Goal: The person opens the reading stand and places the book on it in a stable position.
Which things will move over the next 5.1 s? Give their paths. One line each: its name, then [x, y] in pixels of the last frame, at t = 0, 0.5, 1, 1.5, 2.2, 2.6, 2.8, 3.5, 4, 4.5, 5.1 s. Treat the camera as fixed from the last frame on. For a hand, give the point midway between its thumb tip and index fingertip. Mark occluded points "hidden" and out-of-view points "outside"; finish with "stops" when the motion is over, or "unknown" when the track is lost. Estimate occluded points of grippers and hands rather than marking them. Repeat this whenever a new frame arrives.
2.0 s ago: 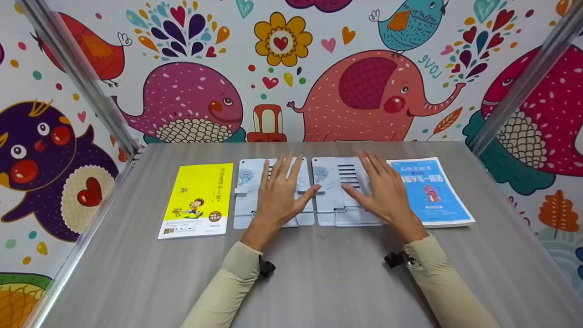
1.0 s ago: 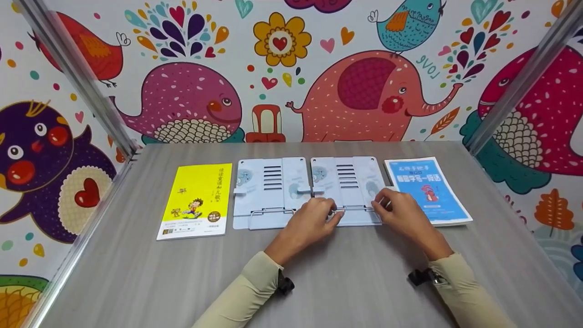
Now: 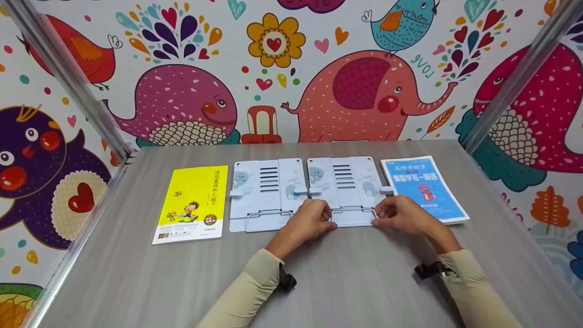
pale blue folding reading stand: [343, 190] [344, 190] [345, 191] [345, 191] [347, 191] [347, 190] [347, 191] [349, 186] [351, 183] [352, 182] [355, 180]
left hand: [333, 226] [333, 229] [335, 229] [336, 228] [310, 189] [314, 192] [314, 192] [310, 185] [314, 180] stops
right hand: [374, 225] [375, 226] [376, 228] [374, 225] [387, 186] [380, 192] [379, 192] [385, 185] [389, 182] stops

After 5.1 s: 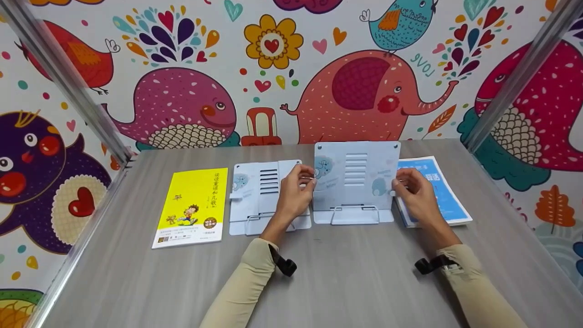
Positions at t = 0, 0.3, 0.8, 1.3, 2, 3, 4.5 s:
pale blue folding reading stand: [355, 181] [358, 180] [360, 182] [359, 188] [359, 189] [348, 188] [335, 195]
right hand: [393, 181] [396, 183] [399, 189] [398, 197] [399, 203] [386, 219] [347, 231]

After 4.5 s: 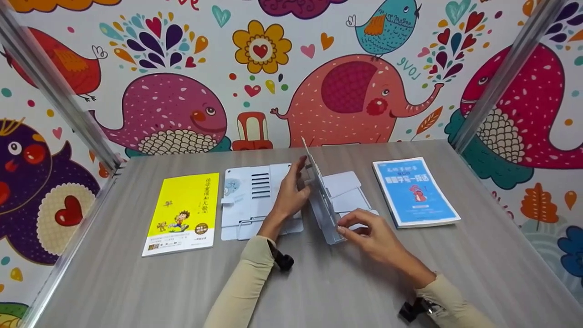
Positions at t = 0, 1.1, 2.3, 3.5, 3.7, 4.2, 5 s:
pale blue folding reading stand: [326, 198] [326, 199] [338, 191] [343, 192] stops
left hand: [308, 174] [330, 205] [358, 204] [340, 186] [329, 180] [330, 175] [323, 178]
right hand: [338, 233] [348, 220] [349, 220] [342, 225] [336, 237] [335, 231] [353, 220]

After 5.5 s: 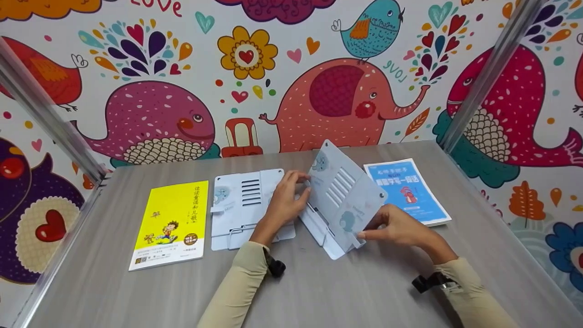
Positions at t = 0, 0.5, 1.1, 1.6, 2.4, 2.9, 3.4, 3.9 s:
pale blue folding reading stand: [339, 198] [341, 195] [341, 190] [339, 187] [337, 181] stops
left hand: [310, 187] [309, 190] [307, 195] [303, 199] [304, 201] [303, 199] [314, 198] [380, 224]
right hand: [355, 229] [363, 221] [374, 212] [379, 202] [378, 192] [373, 189] [400, 185] [422, 190]

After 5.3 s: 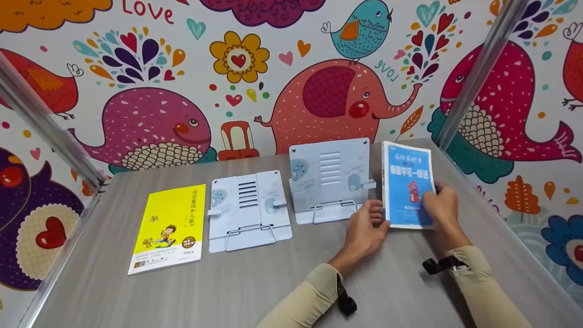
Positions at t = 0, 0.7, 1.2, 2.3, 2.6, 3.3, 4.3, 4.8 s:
blue paperback book: [408, 186] [400, 182] [381, 177] [343, 166] [342, 167] [341, 173] stops
left hand: [387, 217] [377, 212] [354, 201] [309, 180] [309, 180] [310, 186] [307, 187] [307, 196]
right hand: [432, 189] [428, 176] [411, 170] [374, 165] [372, 166] [370, 173] [362, 176] [362, 175]

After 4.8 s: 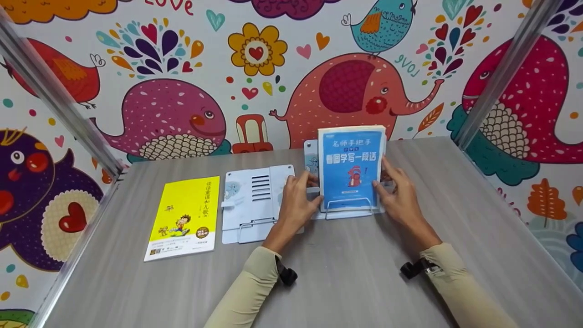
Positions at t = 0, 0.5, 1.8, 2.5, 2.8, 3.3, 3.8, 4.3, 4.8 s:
left hand: [321, 192] [321, 193] [254, 208] [229, 204] [230, 203] [222, 197] [215, 195] [223, 200] [227, 203]
right hand: [378, 172] [378, 172] [312, 203] [287, 208] [285, 208] [287, 206] [291, 202] [288, 206] [287, 208]

